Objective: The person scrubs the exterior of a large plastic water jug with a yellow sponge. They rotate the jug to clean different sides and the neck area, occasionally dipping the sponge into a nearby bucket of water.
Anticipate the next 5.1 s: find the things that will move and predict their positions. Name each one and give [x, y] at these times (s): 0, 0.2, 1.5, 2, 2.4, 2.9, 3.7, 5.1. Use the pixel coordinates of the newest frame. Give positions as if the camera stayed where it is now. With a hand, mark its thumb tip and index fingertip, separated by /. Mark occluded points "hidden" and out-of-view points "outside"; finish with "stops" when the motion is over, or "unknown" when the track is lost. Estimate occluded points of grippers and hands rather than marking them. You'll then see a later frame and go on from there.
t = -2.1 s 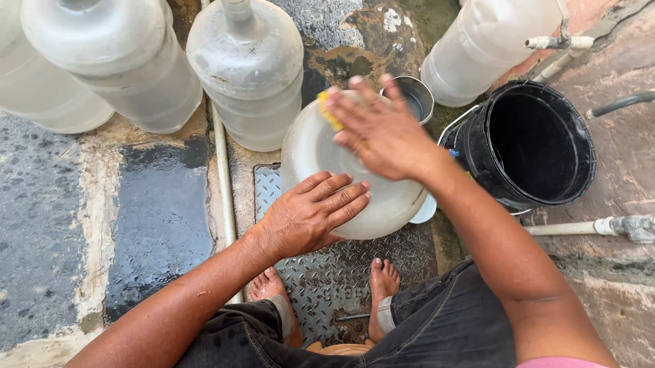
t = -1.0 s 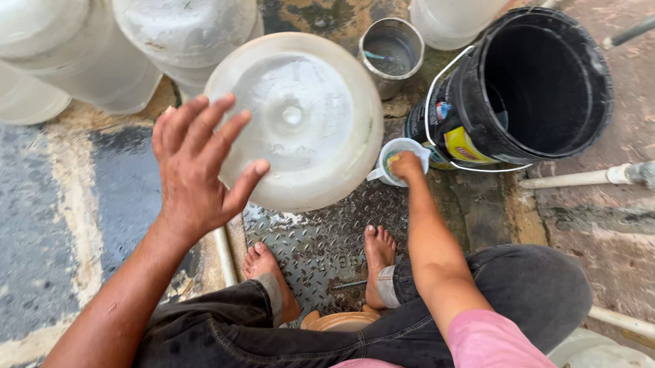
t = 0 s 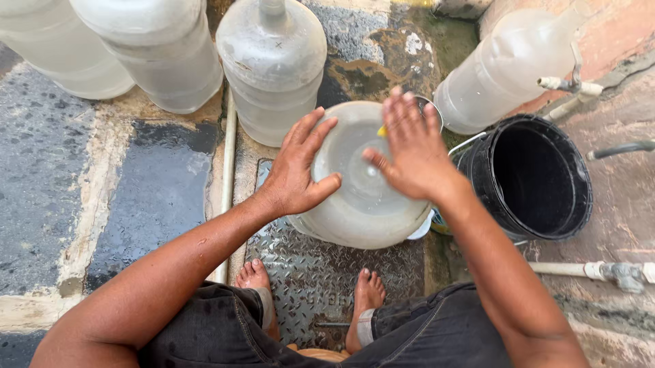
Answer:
large translucent plastic water jug: [363, 176] [361, 174] [355, 145] [356, 157] [360, 153] [367, 151] stops
yellow sponge: [384, 131] [359, 171] [400, 149] [409, 152] [414, 147] [418, 145] [433, 140] [431, 138]
left hand: [331, 178]/[330, 118] [325, 176]/[325, 115] [325, 152]/[311, 94] [427, 348]/[481, 282] [423, 354]/[479, 284] [353, 219]/[372, 140] [344, 214]/[364, 149] [341, 225]/[368, 153]
right hand: [350, 168]/[371, 109] [357, 196]/[361, 135] [388, 212]/[401, 155] [395, 201]/[410, 142] [396, 203]/[409, 146] [393, 213]/[412, 151] [433, 186]/[431, 148] [425, 175]/[416, 151]

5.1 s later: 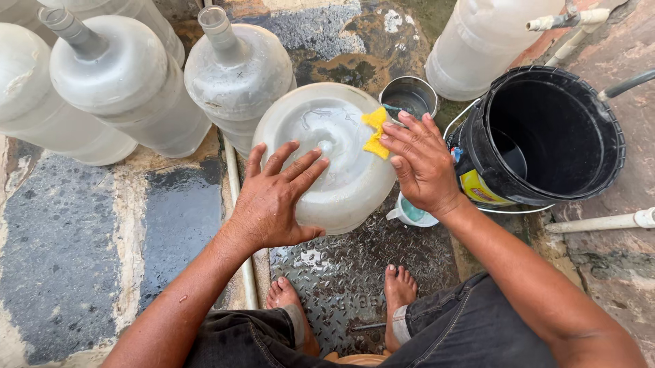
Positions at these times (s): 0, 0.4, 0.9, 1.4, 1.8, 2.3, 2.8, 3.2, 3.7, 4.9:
large translucent plastic water jug: [323, 158] [336, 149] [333, 147] [335, 143] [351, 148] [349, 143] [336, 143] [336, 143] [345, 146] [343, 146]
yellow sponge: [377, 133] [366, 159] [371, 128] [356, 150] [359, 149] [335, 172] [363, 152] [362, 147] [385, 133] [359, 174]
left hand: [315, 237]/[323, 161] [306, 229]/[317, 153] [312, 211]/[321, 155] [323, 211]/[322, 148] [312, 209]/[322, 154] [324, 213]/[324, 151] [324, 217]/[317, 153] [319, 215]/[319, 155] [311, 216]/[322, 160] [330, 222]/[326, 159]
right hand: [376, 173]/[368, 148] [381, 184]/[383, 176] [366, 163]/[359, 137] [357, 181]/[352, 161] [365, 172]/[358, 159] [350, 195]/[347, 183] [365, 169]/[368, 169] [368, 168]/[368, 163] [379, 159]/[381, 158] [370, 190]/[366, 182]

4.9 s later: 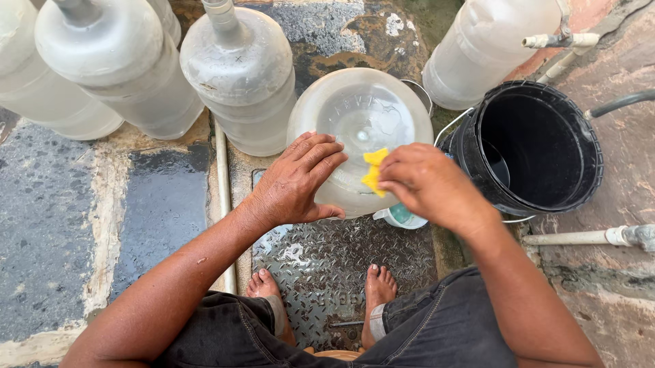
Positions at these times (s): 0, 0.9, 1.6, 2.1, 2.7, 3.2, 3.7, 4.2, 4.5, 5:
large translucent plastic water jug: [360, 142] [360, 140] [354, 136] [364, 137] [361, 132] [365, 130] [339, 130] [355, 136] [366, 139] [370, 145]
yellow sponge: [375, 171] [388, 162] [392, 149] [355, 166] [370, 154] [391, 148] [403, 133] [389, 130] [374, 111] [396, 98]
left hand: [340, 216]/[343, 153] [348, 219]/[352, 158] [322, 206]/[336, 151] [335, 213]/[348, 158] [329, 206]/[339, 141] [320, 195]/[337, 134] [326, 198]/[334, 142] [334, 205]/[349, 147] [338, 214]/[359, 158] [336, 217]/[361, 163]
right hand: [384, 188]/[381, 180] [398, 185]/[397, 176] [390, 173]/[388, 164] [375, 187]/[372, 176] [386, 178]/[384, 173] [389, 169]/[386, 162] [403, 157]/[403, 148] [386, 150]/[388, 142] [386, 143]/[378, 132] [395, 120]/[391, 107]

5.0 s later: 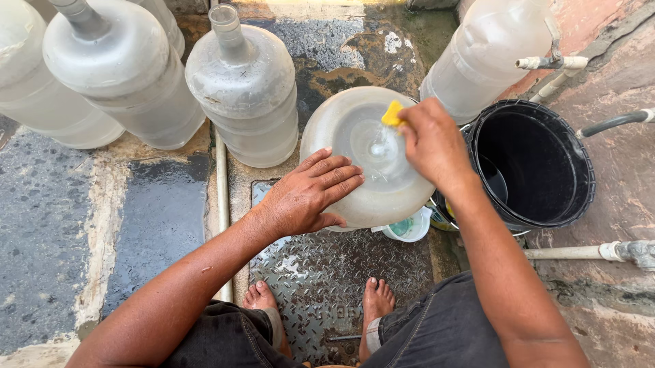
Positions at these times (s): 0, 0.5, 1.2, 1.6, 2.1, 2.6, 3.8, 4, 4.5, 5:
large translucent plastic water jug: [368, 158] [360, 156] [342, 151] [342, 152] [314, 164] [273, 183] [313, 202] [312, 201] [303, 198] [308, 200]
yellow sponge: [393, 114] [345, 140] [437, 128] [427, 130] [423, 143] [357, 181] [284, 196] [310, 173] [345, 171] [342, 165]
left hand: [335, 228]/[360, 175] [332, 231]/[354, 179] [310, 211]/[330, 160] [307, 214]/[330, 164] [303, 161]/[284, 138] [231, 176]/[207, 168] [267, 236]/[232, 229] [268, 241]/[235, 235] [281, 213]/[260, 197] [282, 219]/[255, 204]
right hand: [392, 134]/[388, 123] [365, 142]/[364, 130] [439, 124]/[432, 113] [436, 124]/[429, 119] [416, 148]/[418, 144] [364, 174]/[365, 174] [286, 201]/[289, 174] [313, 182]/[315, 160] [343, 182]/[351, 167] [341, 172]/[344, 157]

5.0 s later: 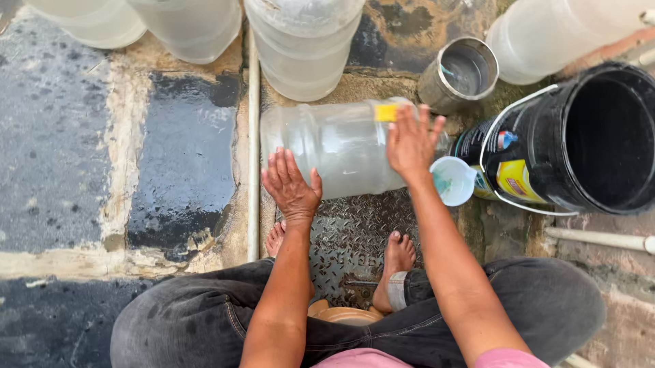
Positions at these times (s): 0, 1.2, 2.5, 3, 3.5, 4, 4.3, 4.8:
large translucent plastic water jug: [343, 149] [353, 158] [344, 165] [334, 164] [338, 162] [342, 162] [342, 162] [341, 153]
yellow sponge: [387, 112] [311, 128] [357, 155] [359, 146] [347, 158] [367, 156] [364, 155] hidden
left hand: [311, 166]/[285, 147] [338, 145]/[310, 120] [569, 365]/[599, 358] [362, 160]/[351, 134] [336, 151]/[342, 134] [362, 170]/[357, 159] [361, 170]/[358, 160] [383, 156]/[368, 127]
right hand: [385, 121]/[390, 102] [396, 133]/[418, 118] [375, 164]/[362, 145] [386, 144]/[407, 119] [357, 164]/[360, 151] [371, 143]/[372, 139] [375, 141]/[378, 136] [399, 126]/[424, 115]

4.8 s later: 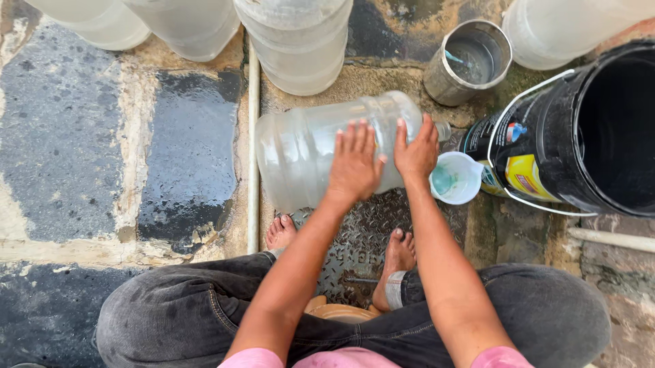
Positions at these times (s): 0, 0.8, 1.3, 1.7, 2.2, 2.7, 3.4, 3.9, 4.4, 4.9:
large translucent plastic water jug: [341, 149] [322, 147] [330, 143] [337, 150] [329, 160] [332, 153] [364, 156] [371, 135] [359, 122] [354, 123]
yellow sponge: hidden hidden hidden [292, 124] [308, 125] [296, 126] [327, 116] [356, 107] [325, 120] [302, 130]
left hand: [384, 154]/[370, 123] [377, 131]/[363, 103] [377, 145]/[361, 112] [314, 125]/[282, 110] [326, 129]/[296, 115] [304, 125]/[289, 109] [382, 69]/[389, 61] [350, 114]/[343, 76] [373, 45]/[378, 24] [304, 136]/[291, 119]
right hand: [403, 123]/[430, 113] [448, 153]/[438, 150] [367, 140]/[362, 137] [408, 129]/[426, 131] [425, 157]/[425, 154] [410, 84]/[421, 76] [392, 140]/[416, 97] [391, 132]/[384, 92] [391, 133]/[393, 76] [400, 117]/[397, 75]

